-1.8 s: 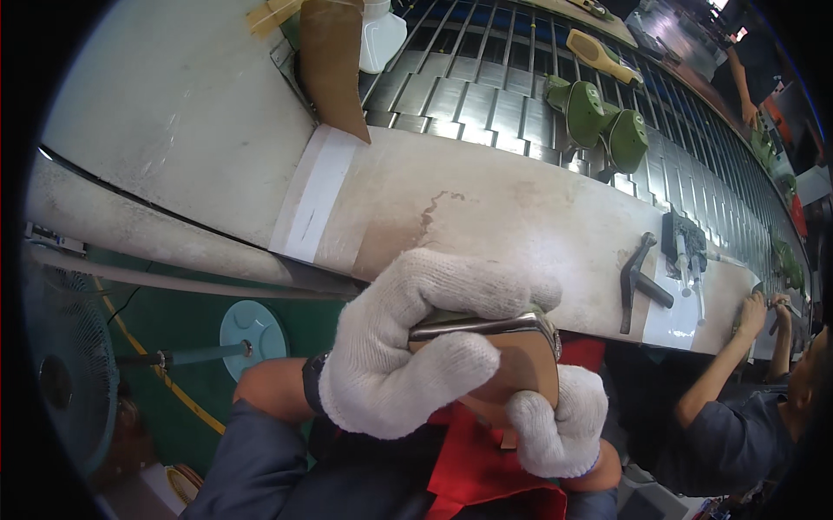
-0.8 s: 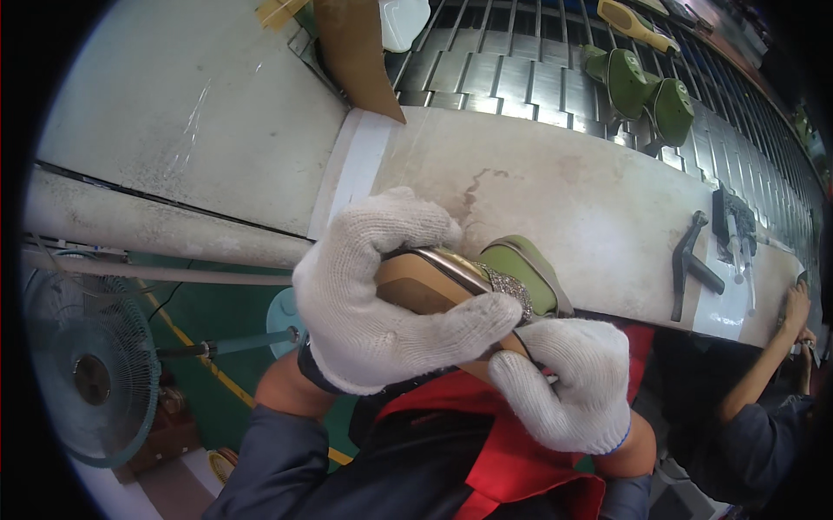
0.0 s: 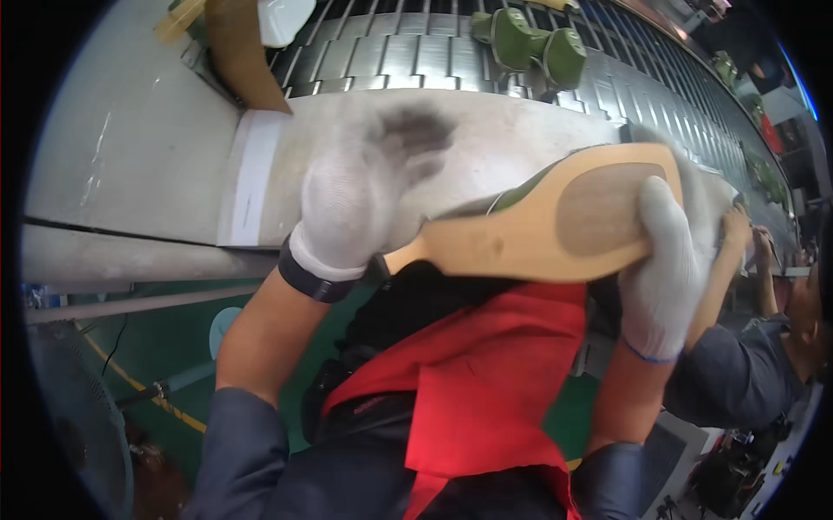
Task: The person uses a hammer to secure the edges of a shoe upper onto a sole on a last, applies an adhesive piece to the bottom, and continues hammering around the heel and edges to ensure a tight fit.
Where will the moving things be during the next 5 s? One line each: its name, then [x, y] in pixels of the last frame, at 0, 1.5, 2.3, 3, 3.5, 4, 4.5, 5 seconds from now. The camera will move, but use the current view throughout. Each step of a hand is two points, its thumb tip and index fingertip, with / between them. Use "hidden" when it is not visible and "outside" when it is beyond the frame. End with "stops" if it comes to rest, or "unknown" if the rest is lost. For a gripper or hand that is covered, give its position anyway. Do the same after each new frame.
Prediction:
high-heeled shoe on a green last: [534, 227] [417, 207] [435, 202] [468, 202] [471, 193] [471, 195] [468, 193] [447, 199]
left hand: [368, 97]/[440, 100] [344, 140]/[451, 156] [430, 84]/[451, 96] [482, 70]/[506, 96] [487, 64]/[510, 92] [491, 74]/[507, 89] [474, 81]/[494, 98] [425, 268]/[404, 219]
right hand: [640, 193]/[617, 141] [427, 227]/[422, 182] [471, 159]/[469, 141] [483, 116]/[491, 110] [471, 140]/[479, 138] [477, 167]/[490, 138] [458, 127]/[474, 113] [505, 204]/[490, 157]

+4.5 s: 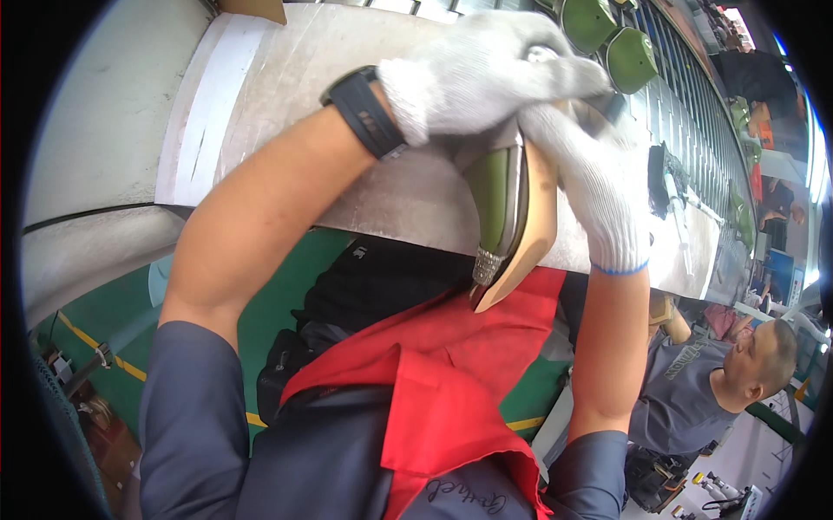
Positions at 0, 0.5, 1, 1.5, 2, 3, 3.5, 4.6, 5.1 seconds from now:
high-heeled shoe on a green last: [514, 188] [479, 184] [478, 195] [474, 178] [489, 178] [529, 180] [542, 188] [555, 189] [559, 186]
dark cobbler's hammer: [631, 222] [631, 222] [631, 222] [631, 222] [631, 222] [640, 270] [634, 229] [652, 218] [565, 285]
left hand: [596, 68]/[581, 86] [428, 261]/[423, 202] [494, 257]/[486, 135] [474, 213]/[512, 119] [494, 224]/[498, 116] [507, 209]/[568, 116] [503, 226]/[578, 134] [534, 229]/[590, 131] [530, 215]/[596, 133]
right hand: [526, 102]/[536, 86] [535, 200]/[548, 150] [510, 221]/[526, 209] [503, 204]/[521, 189] [525, 205]/[541, 185] [609, 243]/[617, 218] [587, 225]/[595, 192] [605, 214]/[618, 175] [516, 256]/[552, 228]

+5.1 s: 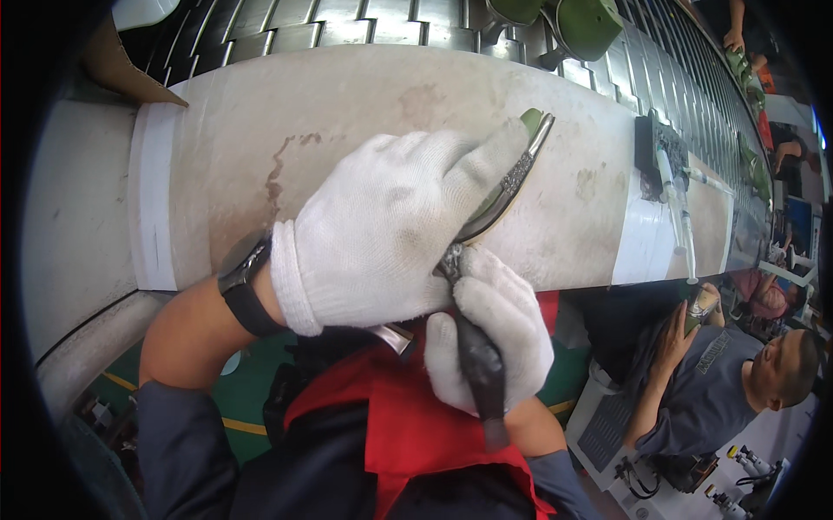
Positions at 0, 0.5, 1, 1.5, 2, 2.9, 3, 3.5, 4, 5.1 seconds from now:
high-heeled shoe on a green last: [484, 214] [426, 231] [449, 211] [446, 211] [480, 198] [539, 347] [557, 372] [504, 438] [364, 233] [363, 217]
dark cobbler's hammer: [479, 354] [489, 332] [447, 337] [448, 369] [624, 279] outside hidden outside [476, 394] [470, 418]
left hand: [460, 250]/[524, 134] [431, 211]/[455, 142] [432, 217]/[458, 149] [430, 207]/[458, 143] [487, 222]/[488, 138] [553, 357]/[706, 250] [580, 369]/[720, 292] [524, 396]/[624, 407] [392, 285]/[374, 258] [395, 295]/[396, 285]
right hand: [442, 305]/[469, 278] [476, 291]/[499, 261] [427, 333]/[445, 294] [405, 326]/[415, 299] [544, 242]/[558, 200] [673, 408]/[721, 327] outside/[656, 490] [640, 477]/[673, 374] [449, 357]/[441, 325] [447, 390]/[446, 366]

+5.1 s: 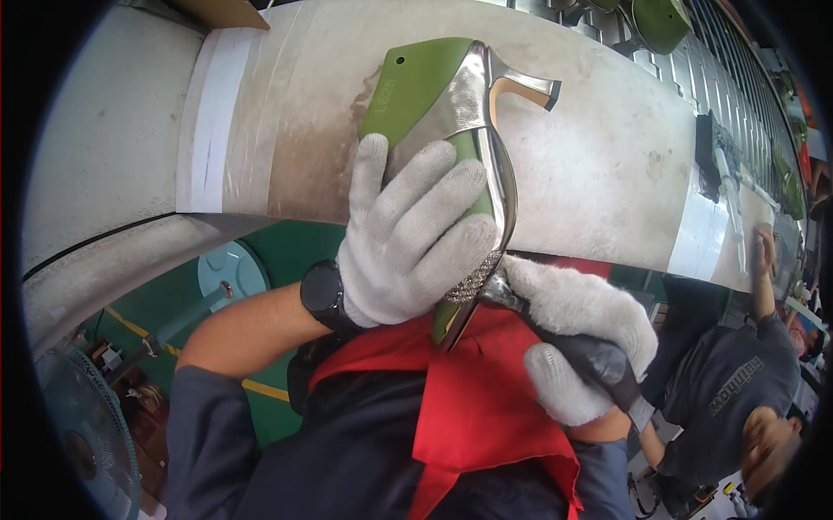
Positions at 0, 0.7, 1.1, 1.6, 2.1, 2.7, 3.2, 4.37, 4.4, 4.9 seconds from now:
high-heeled shoe on a green last: [456, 149] [467, 148] [452, 160] [453, 166] [459, 168] [451, 155] [450, 132] [491, 162] [491, 166] [500, 130]
dark cobbler's hammer: [583, 351] [593, 354] [620, 272] [610, 141] [613, 136] [625, 162] [651, 199] [673, 251] [648, 244] [632, 176]
left hand: [473, 240]/[486, 220] [471, 234]/[481, 220] [468, 244]/[473, 239] [484, 263]/[486, 260] [494, 276]/[489, 268] [477, 239]/[489, 229] [507, 14]/[483, 32] [542, 90]/[520, 72] [543, 91]/[521, 74] [536, 140]/[509, 59]
right hand: [524, 344]/[537, 307] [540, 379]/[571, 312] [577, 286]/[580, 233] [580, 146]/[553, 118] [572, 145]/[550, 112] [581, 160]/[563, 162] [623, 172]/[613, 156] [595, 212]/[604, 173] [592, 217]/[605, 176] [648, 187]/[647, 148]

